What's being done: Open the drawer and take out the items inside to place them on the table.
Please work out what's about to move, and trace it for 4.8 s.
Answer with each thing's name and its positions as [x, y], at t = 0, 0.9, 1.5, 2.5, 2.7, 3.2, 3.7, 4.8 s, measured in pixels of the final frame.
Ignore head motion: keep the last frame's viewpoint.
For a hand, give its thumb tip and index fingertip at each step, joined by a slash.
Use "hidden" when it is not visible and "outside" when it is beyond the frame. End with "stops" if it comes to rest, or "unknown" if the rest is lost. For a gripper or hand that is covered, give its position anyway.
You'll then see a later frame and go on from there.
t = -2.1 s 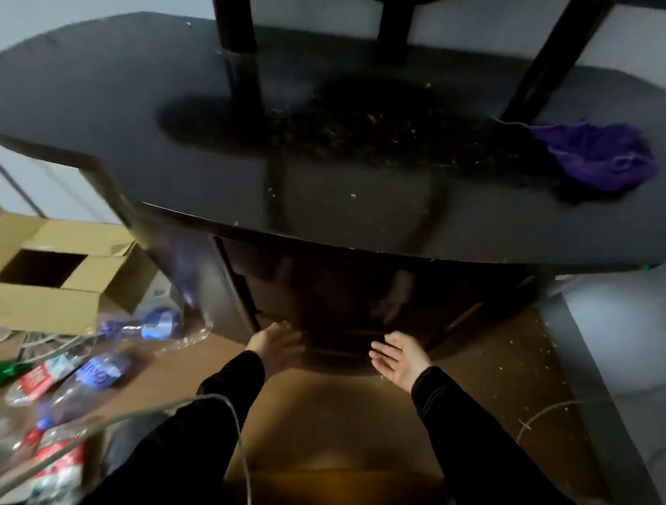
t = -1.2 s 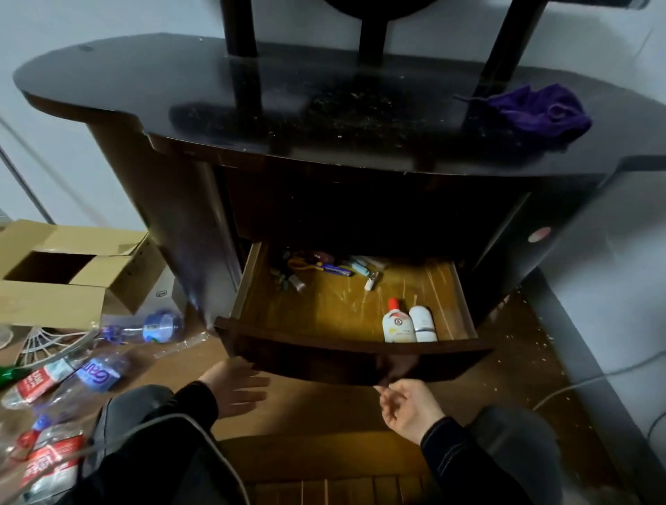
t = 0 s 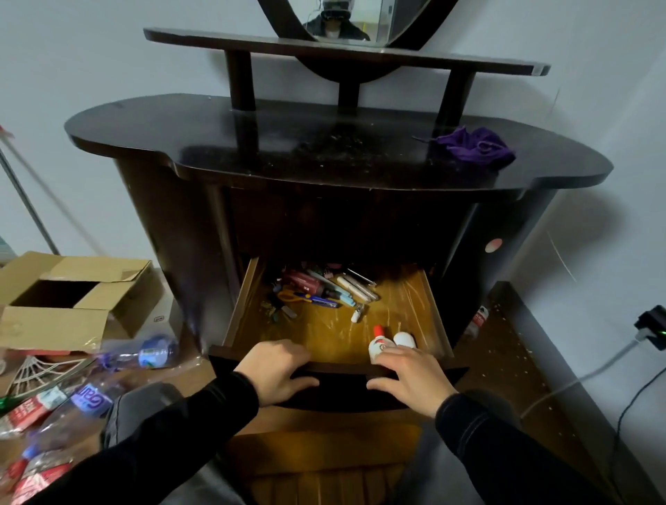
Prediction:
wooden drawer: [338, 323] [339, 342] stops
white lotion bottle with red cap: [381, 347] [381, 347] [379, 390] [338, 341] [340, 335] [294, 183] [269, 131] [271, 131]
small white bottle: [405, 343] [405, 343] [405, 343] [407, 404] [402, 395] [383, 223] [322, 155] [295, 135]
left hand: [319, 379]/[304, 368] [339, 364]/[327, 377] [356, 350]/[352, 353] [352, 343]/[346, 330] [353, 337]/[346, 328] [306, 173]/[299, 163] [275, 109]/[264, 97] [261, 110]/[256, 104]
right hand: [365, 380]/[370, 363] [381, 356]/[384, 358] [361, 352]/[365, 344] [391, 399]/[395, 375] [382, 384]/[392, 369] [369, 184]/[365, 183] [316, 114]/[326, 130] [298, 141]/[293, 120]

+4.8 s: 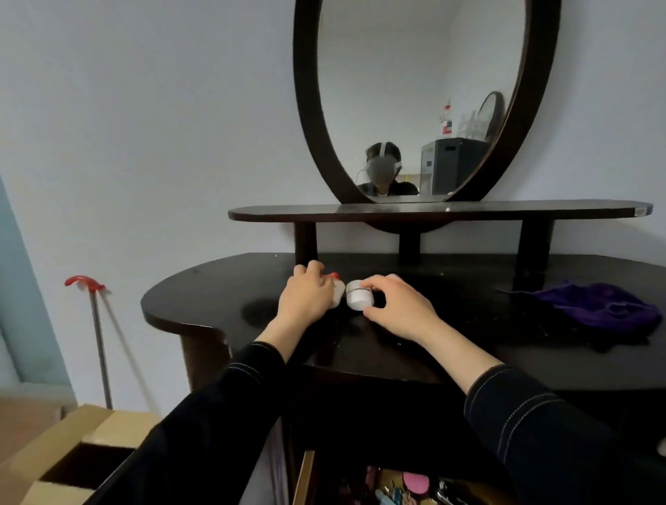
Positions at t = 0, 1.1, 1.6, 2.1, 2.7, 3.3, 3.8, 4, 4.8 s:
dark red pump bottle: hidden hidden outside [363, 504] outside [349, 442] [277, 278] [282, 275] [293, 268]
yellow and blue scissors: outside outside outside outside outside [464, 469] [409, 326] [397, 322] [382, 315]
left hand: [325, 275]/[320, 267] outside outside/[373, 497] outside outside [368, 448]/[360, 414] [292, 277]/[275, 265] [296, 274]/[278, 263] [304, 290]/[284, 269]
right hand: [365, 307]/[359, 284] outside outside outside outside [460, 380]/[462, 404] [411, 286]/[406, 308] [401, 286]/[405, 306] [384, 305]/[385, 300]

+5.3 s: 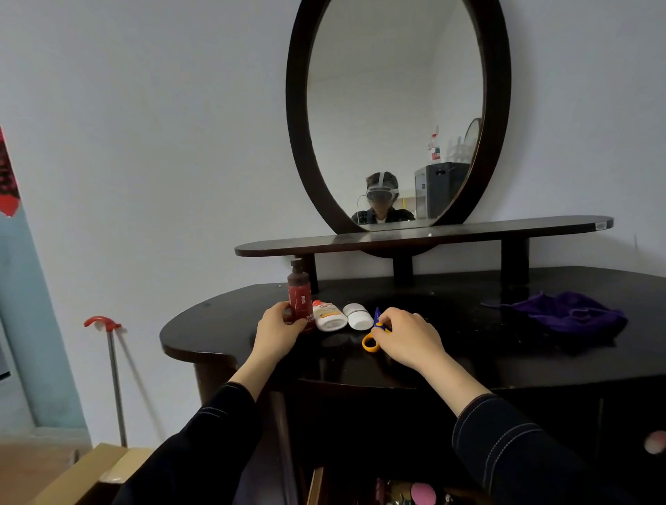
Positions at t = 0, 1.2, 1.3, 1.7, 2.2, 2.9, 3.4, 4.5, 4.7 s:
left hand: [308, 318]/[293, 302] outside outside outside outside outside outside outside [385, 503]/[395, 495]
right hand: [375, 324]/[379, 322] outside outside outside outside outside outside outside outside

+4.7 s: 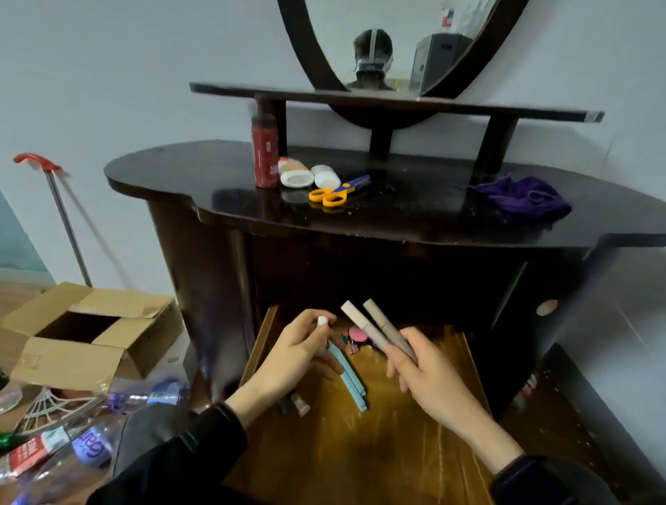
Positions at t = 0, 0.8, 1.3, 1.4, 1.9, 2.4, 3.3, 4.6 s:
yellow and blue scissors: [337, 193] [337, 193] [348, 192] [349, 193] [348, 193] [349, 194] [352, 198] [351, 191]
small clear tube with white cap: [323, 324] hidden hidden hidden hidden [349, 164] [413, 171] [393, 196]
pale cosmetic stick: [365, 327] [397, 160] [367, 187] stops
beige-gray cosmetic stick: [388, 329] [413, 166] [390, 170] [393, 170] [368, 182] [376, 187] stops
left hand: [326, 322]/[335, 319] [326, 162]/[322, 163] [325, 165]/[324, 170] [327, 167]/[324, 171] [337, 171]/[336, 169] [336, 180]/[341, 128] [344, 175]/[344, 173] [347, 190]/[348, 191]
right hand: [388, 349]/[385, 354] [412, 176]/[409, 195] [395, 173]/[399, 194] [396, 173]/[398, 191] [360, 184]/[372, 185] [385, 156]/[384, 158] [407, 166]/[407, 180] [398, 195]/[393, 186]

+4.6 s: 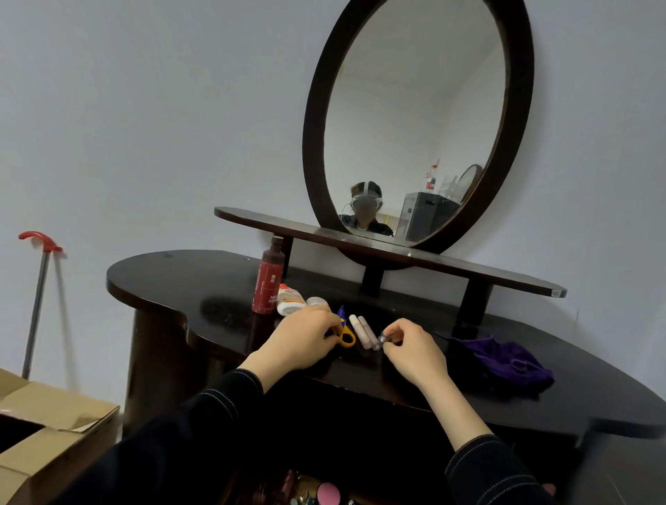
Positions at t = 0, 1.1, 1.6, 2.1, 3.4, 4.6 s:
light blue pen: hidden outside outside outside outside [388, 341]
black and cream makeup tube: hidden outside outside hidden outside [346, 313]
left hand: [339, 332]/[340, 331] [305, 433]/[316, 413] outside outside outside [345, 307]/[349, 304]
right hand: [388, 342]/[383, 332] [394, 407]/[392, 382] outside outside outside [396, 343]/[402, 350]

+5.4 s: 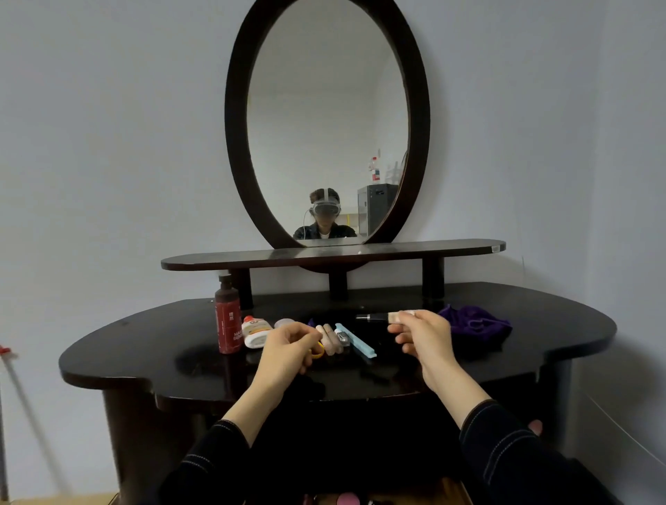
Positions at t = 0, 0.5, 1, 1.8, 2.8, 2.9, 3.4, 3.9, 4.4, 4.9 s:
black and cream makeup tube: [387, 317] [369, 340] stops
left hand: [318, 332]/[322, 338] [329, 361]/[333, 364] [273, 485]/[289, 470] outside outside outside outside outside outside outside
right hand: [395, 317]/[393, 318] [376, 336]/[377, 345] [382, 480]/[369, 467] outside outside outside outside outside outside outside

